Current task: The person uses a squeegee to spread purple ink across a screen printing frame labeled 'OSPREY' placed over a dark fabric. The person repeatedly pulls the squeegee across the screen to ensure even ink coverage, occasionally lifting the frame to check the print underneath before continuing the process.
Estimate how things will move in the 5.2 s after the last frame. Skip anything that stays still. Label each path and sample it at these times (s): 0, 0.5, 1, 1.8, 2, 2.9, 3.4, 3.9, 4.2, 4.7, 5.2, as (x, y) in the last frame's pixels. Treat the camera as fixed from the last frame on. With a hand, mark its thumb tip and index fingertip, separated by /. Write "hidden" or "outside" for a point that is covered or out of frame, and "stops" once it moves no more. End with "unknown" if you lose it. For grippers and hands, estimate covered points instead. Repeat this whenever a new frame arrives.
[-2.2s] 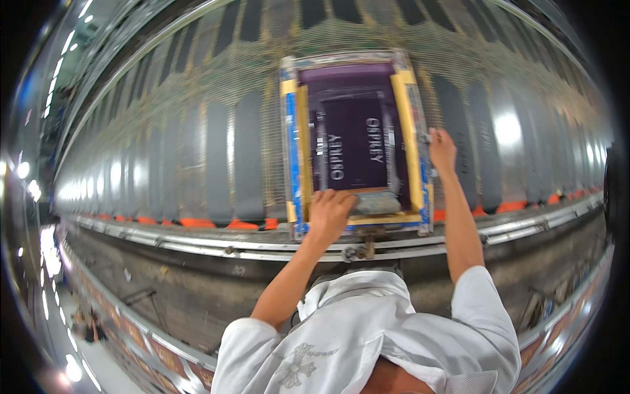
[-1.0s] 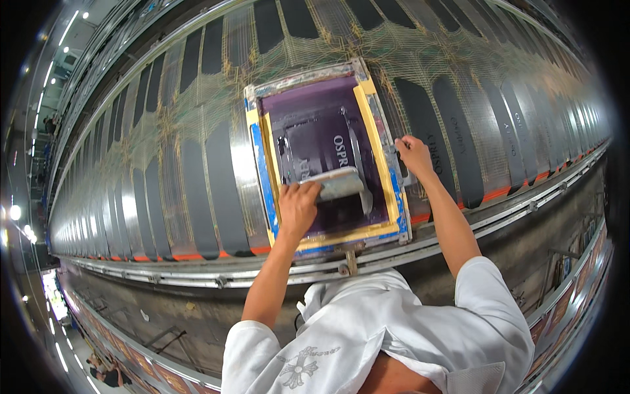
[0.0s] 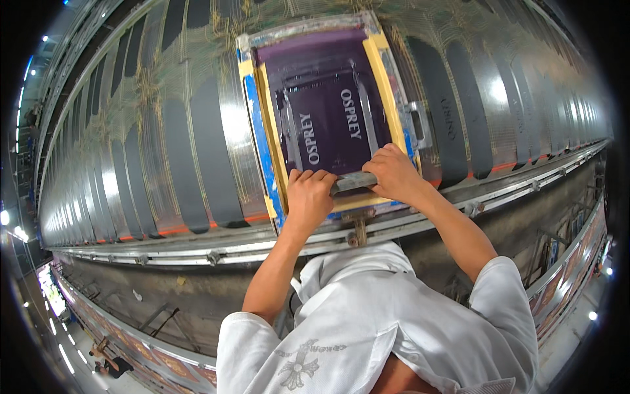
purple OSPREY screen printing frame: (327, 118) (327, 118) (327, 118) (323, 115) (327, 112) (318, 109) (320, 118) (316, 117) (320, 115) (313, 112) (316, 106)
gray squeegee with wooden handle: (345, 182) (320, 68) (342, 178) (329, 127) (321, 101) (315, 186) (353, 159) (351, 110) (319, 156) (266, 158) (262, 118)
left hand: (325, 185)/(332, 175) (306, 77)/(303, 66) (320, 182)/(328, 170) (306, 143)/(317, 127) (299, 120)/(309, 103) (286, 186)/(308, 175) (329, 150)/(353, 150) (323, 97)/(350, 97) (292, 151)/(311, 142) (274, 180)/(260, 182) (274, 144)/(259, 148)
right hand: (375, 180)/(365, 167) (339, 72)/(342, 65) (366, 176)/(362, 163) (405, 99)/(410, 106) (412, 95)/(415, 99) (406, 92)/(407, 93) (402, 100)/(403, 101) (406, 97)/(409, 99) (405, 97)/(408, 97) (396, 93)/(399, 93) (397, 96)/(398, 95)

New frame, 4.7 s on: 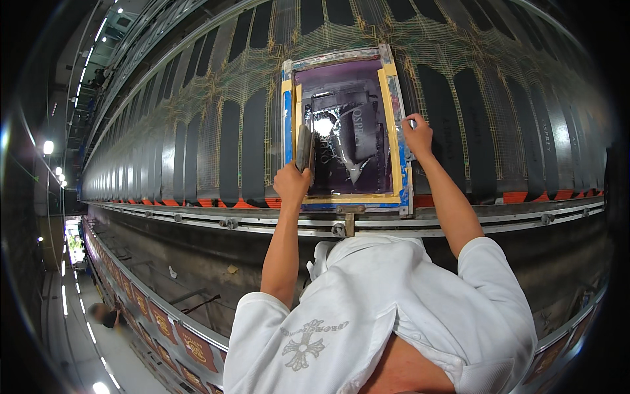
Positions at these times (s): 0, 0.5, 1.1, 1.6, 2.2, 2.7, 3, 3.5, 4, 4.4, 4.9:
purple OSPREY screen printing frame: (345, 130) (346, 126) (346, 131) (344, 129) (344, 129) (344, 129) (344, 129) (348, 131) (288, 134) (259, 138) (254, 142)
gray squeegee with wooden handle: (304, 155) (306, 128) (335, 115) (343, 100) (350, 183) (348, 95) (349, 114) (347, 180) (284, 177) (241, 203) (247, 130)
left hand: (307, 169)/(298, 170) (311, 146)/(301, 147) (323, 121)/(325, 110) (329, 105)/(331, 95) (334, 188)/(340, 178) (335, 102)/(333, 96) (337, 123)/(338, 115) (329, 192)/(337, 174) (271, 189)/(274, 173) (232, 211)/(233, 199) (235, 142)/(238, 131)
right hand: (404, 120)/(408, 120) (403, 122)/(406, 122) (408, 123)/(413, 125) (362, 104)/(363, 97) (374, 188)/(369, 177) (368, 102)/(366, 95) (369, 119)/(367, 112) (410, 119)/(420, 119) (352, 116)/(358, 120) (300, 124)/(308, 127) (277, 124)/(287, 122)

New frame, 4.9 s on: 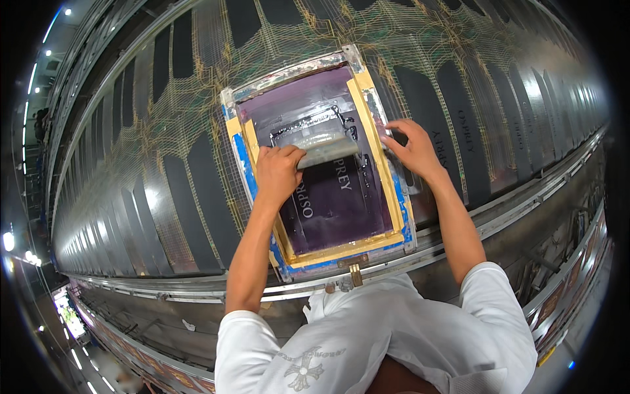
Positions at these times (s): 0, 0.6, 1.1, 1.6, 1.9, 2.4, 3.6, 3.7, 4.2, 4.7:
purple OSPREY screen printing frame: (317, 163) (317, 163) (317, 163) (317, 163) (317, 163) (319, 167) (219, 194) (212, 199) stops
gray squeegee with wooden handle: (318, 152) (321, 167) (324, 173) (307, 125) (339, 227) (337, 234) (200, 198) (198, 189) (203, 197) (204, 209)
left hand: (299, 173)/(303, 156) (306, 178)/(308, 169) (304, 187)/(307, 174) (297, 138)/(295, 127) (317, 234)/(324, 221) (320, 248)/(326, 233) (194, 215)/(193, 204) (188, 200)/(187, 193) (195, 208)/(195, 200) (194, 219)/(194, 211)
right hand: (382, 140)/(388, 135) (349, 168)/(341, 157) (352, 174)/(345, 163) (331, 128)/(330, 117) (362, 225)/(354, 210) (404, 134)/(408, 135) (255, 175)/(267, 171) (222, 182)/(234, 169) (222, 197)/(217, 190) (222, 210)/(219, 203)

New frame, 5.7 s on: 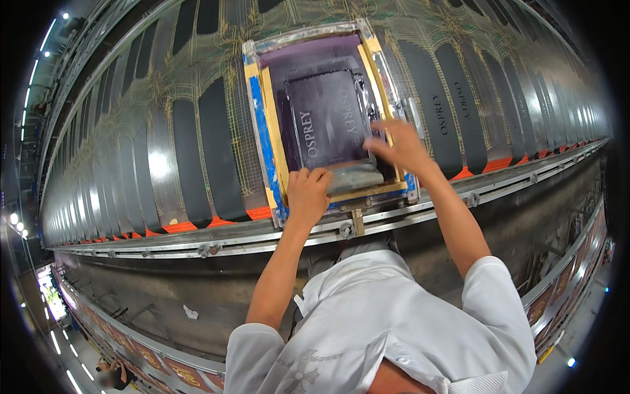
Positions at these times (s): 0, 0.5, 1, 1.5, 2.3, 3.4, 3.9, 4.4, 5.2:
purple OSPREY screen printing frame: (328, 118) (318, 119) (215, 139) (213, 144) (206, 149) (206, 149) (215, 148) (155, 163) (148, 171)
gray squeegee with wooden handle: (345, 177) (328, 182) (216, 219) (206, 138) (216, 204) (218, 199) (213, 204) (147, 224) (134, 159)
left hand: (324, 193)/(331, 176) (306, 197)/(314, 180) (208, 232)/(207, 218) (194, 159)/(196, 144) (204, 210)/(207, 198) (206, 207)/(209, 196) (201, 213)/(203, 201) (143, 231)/(141, 222) (129, 166)/(129, 161)
right hand: (376, 140)/(380, 125) (399, 89)/(402, 98) (273, 115)/(281, 120) (259, 119)/(270, 116) (240, 203)/(233, 191) (231, 197)/(231, 184) (279, 113)/(287, 119) (179, 149)/(187, 151) (131, 154)/(140, 142)

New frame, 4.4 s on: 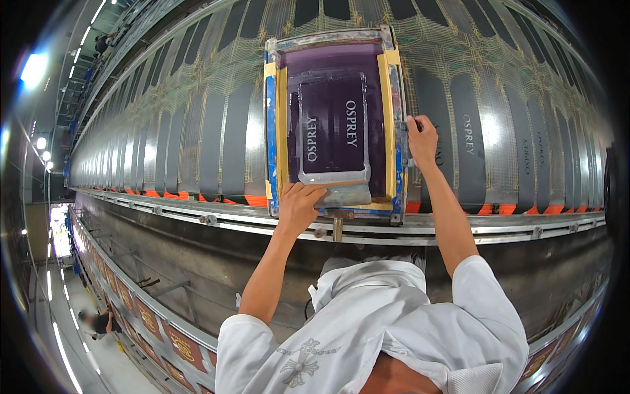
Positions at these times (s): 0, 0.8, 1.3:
gray squeegee with wooden handle: (335, 195) (327, 105) (331, 158)
left hand: (315, 204)/(326, 191) (312, 111)/(315, 104) (311, 158)/(319, 150)
right hand: (411, 120)/(413, 126) (356, 95)/(364, 88) (355, 163)/(351, 154)

